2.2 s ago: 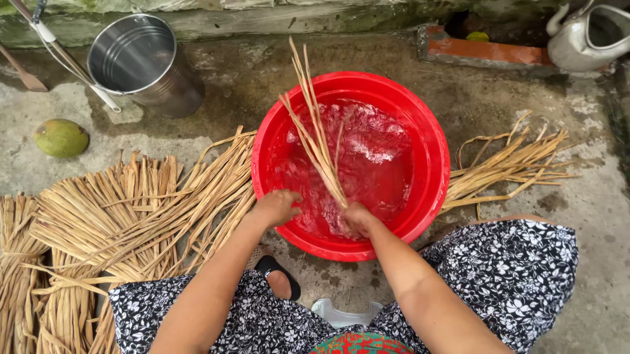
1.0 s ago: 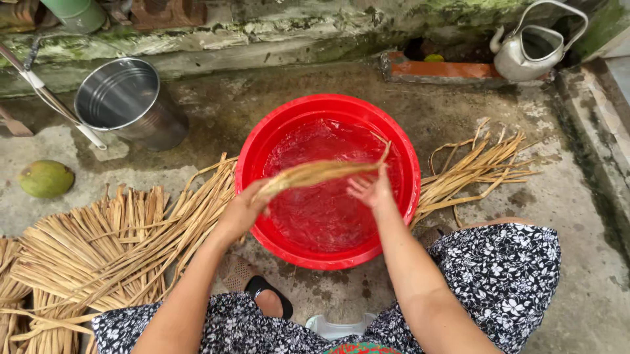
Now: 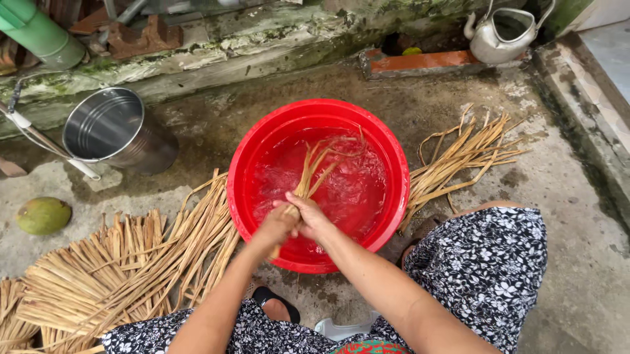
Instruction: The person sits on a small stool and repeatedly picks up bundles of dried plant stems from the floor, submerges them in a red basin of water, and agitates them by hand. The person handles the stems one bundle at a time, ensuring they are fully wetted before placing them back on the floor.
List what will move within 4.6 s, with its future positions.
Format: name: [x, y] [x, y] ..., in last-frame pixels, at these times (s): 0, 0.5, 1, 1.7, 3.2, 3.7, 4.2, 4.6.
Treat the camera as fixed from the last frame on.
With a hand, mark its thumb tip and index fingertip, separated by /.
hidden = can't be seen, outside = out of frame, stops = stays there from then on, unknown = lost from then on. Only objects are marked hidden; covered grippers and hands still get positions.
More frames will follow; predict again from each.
bundle of dried plant stems: [303, 187] [295, 174] [324, 206] [308, 192] [285, 169] [317, 182] [318, 190] [360, 209]
left hand: [296, 210]/[299, 201] [237, 211]/[241, 188] [322, 238]/[316, 232] [311, 221]/[303, 219] [283, 201]/[280, 189] [298, 226]/[288, 225] [347, 242]/[339, 225] [340, 251]/[335, 251]
right hand: [290, 187]/[284, 195] [388, 162]/[373, 166] [325, 183]/[321, 187] [296, 197]/[293, 201] [340, 201]/[357, 192] [348, 203]/[358, 198] [321, 214]/[320, 216] [366, 167]/[359, 173]

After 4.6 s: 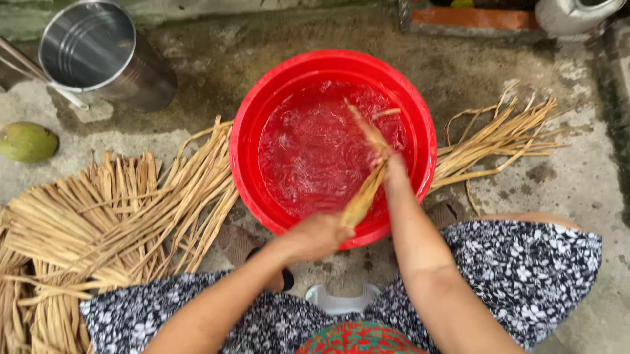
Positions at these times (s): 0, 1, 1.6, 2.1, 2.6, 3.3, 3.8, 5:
bundle of dried plant stems: [372, 184] [328, 157] [395, 74] [505, 145] hidden hidden hidden hidden
bundle of dried plant stems: hidden hidden hidden hidden hidden hidden [217, 241] [276, 129]
left hand: [346, 228]/[340, 226] [310, 205]/[310, 186] [294, 194]/[302, 172] [291, 184]/[295, 164] [156, 132]/[157, 126] [227, 212]/[205, 202] [233, 222]/[224, 217] [313, 178]/[329, 152]
right hand: [387, 138]/[377, 142] [335, 199]/[337, 199] [552, 98]/[549, 83] [473, 156]/[479, 150] [444, 143]/[445, 141] [407, 165]/[445, 142] [404, 167]/[442, 143] [325, 186]/[334, 157]

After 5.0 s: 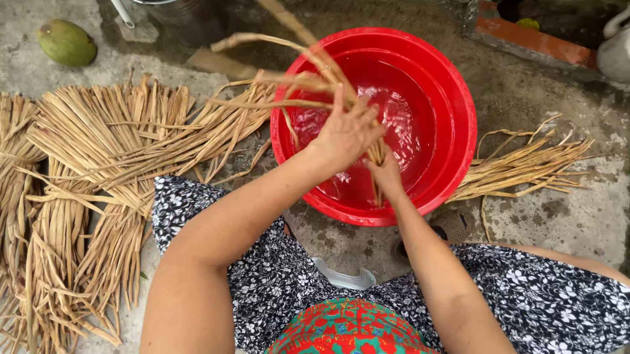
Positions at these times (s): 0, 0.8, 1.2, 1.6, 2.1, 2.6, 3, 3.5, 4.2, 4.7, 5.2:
bundle of dried plant stems: [335, 88] [353, 125] [363, 123] [353, 116] [367, 132] [367, 147] [360, 132] [372, 161] [384, 173] [366, 111] [378, 169]
left hand: [364, 143]/[388, 122] [310, 157]/[310, 138] [350, 183]/[338, 177] [357, 143]/[358, 148] [361, 177]/[358, 165] [324, 172]/[333, 153] [341, 164]/[342, 160] [327, 185]/[340, 172] [361, 205]/[367, 195] [330, 151]/[335, 137] [344, 192]/[353, 176]
right hand: [360, 159]/[376, 135] [376, 168]/[386, 169] [342, 167]/[344, 164] [328, 165]/[337, 140] [357, 134]/[351, 135] [453, 124]/[446, 115] [344, 125]/[336, 125] [470, 132]/[454, 124] [413, 126]/[406, 126] [400, 113]/[380, 114] [459, 126]/[442, 123]

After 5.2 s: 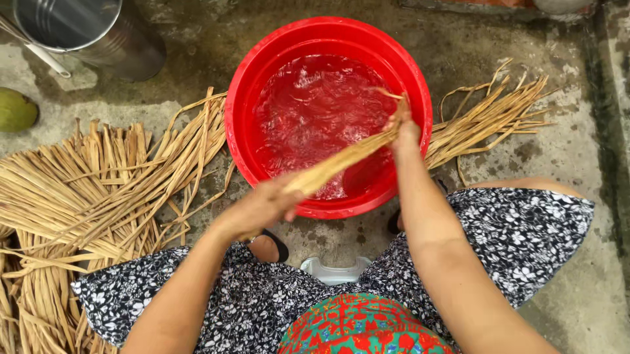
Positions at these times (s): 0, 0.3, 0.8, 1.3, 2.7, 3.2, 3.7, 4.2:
bundle of dried plant stems: [340, 160] [272, 96] [300, 106] [308, 117] [273, 93] [366, 132] [277, 89] [364, 149]
left hand: [304, 195]/[312, 176] [259, 143]/[255, 117] [297, 156]/[289, 163] [334, 180]/[329, 175] [278, 111]/[264, 108] [331, 166]/[351, 141] [292, 127]/[290, 115] [341, 195]/[352, 180]
right hand: [410, 98]/[394, 99] [373, 129]/[379, 134] [334, 153]/[349, 149] [309, 153]/[307, 153] [310, 115]/[299, 118] [366, 98]/[354, 96] [325, 104]/[319, 102] [360, 108]/[350, 113]

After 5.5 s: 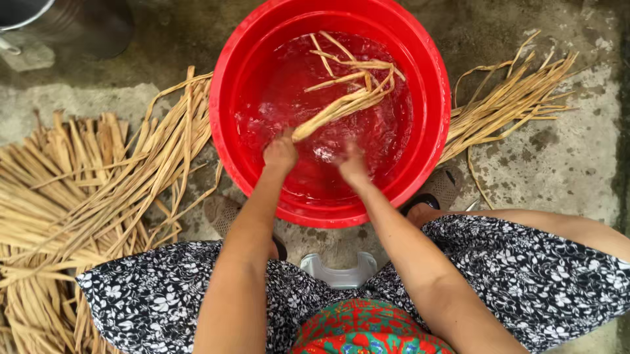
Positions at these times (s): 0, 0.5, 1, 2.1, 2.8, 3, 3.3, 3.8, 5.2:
bundle of dried plant stems: [340, 106] [337, 113] [354, 121] hidden hidden hidden hidden hidden hidden
bundle of dried plant stems: hidden hidden hidden hidden hidden hidden hidden [167, 193] [249, 100]
left hand: [291, 140]/[291, 123] [297, 161]/[292, 143] [324, 174]/[320, 172] [190, 134]/[190, 108] [143, 134]/[135, 119] [126, 148]/[113, 138] [156, 160]/[146, 158] [197, 170]/[169, 157] [287, 136]/[297, 116]
right hand: [330, 154]/[345, 131] [341, 142]/[364, 139] [354, 112]/[345, 119] unknown

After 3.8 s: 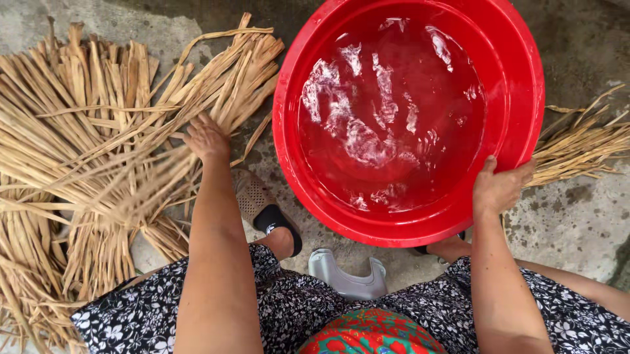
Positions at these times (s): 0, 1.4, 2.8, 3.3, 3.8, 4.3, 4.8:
bundle of dried plant stems: [187, 152] [320, 83] [398, 100] [404, 108] [421, 90] [408, 102] [416, 102]
left hand: [224, 135]/[197, 112] [346, 134]/[362, 113] [349, 164]/[342, 150] [366, 146]/[365, 126] [353, 167]/[354, 149] [349, 137]/[324, 122] [380, 131]/[360, 152]
right hand: [490, 159]/[539, 161] [432, 152]/[489, 129] [395, 154]/[403, 146] [379, 155]/[385, 141] [421, 142]/[434, 134] [361, 128]/[352, 127] [371, 121]/[361, 123]

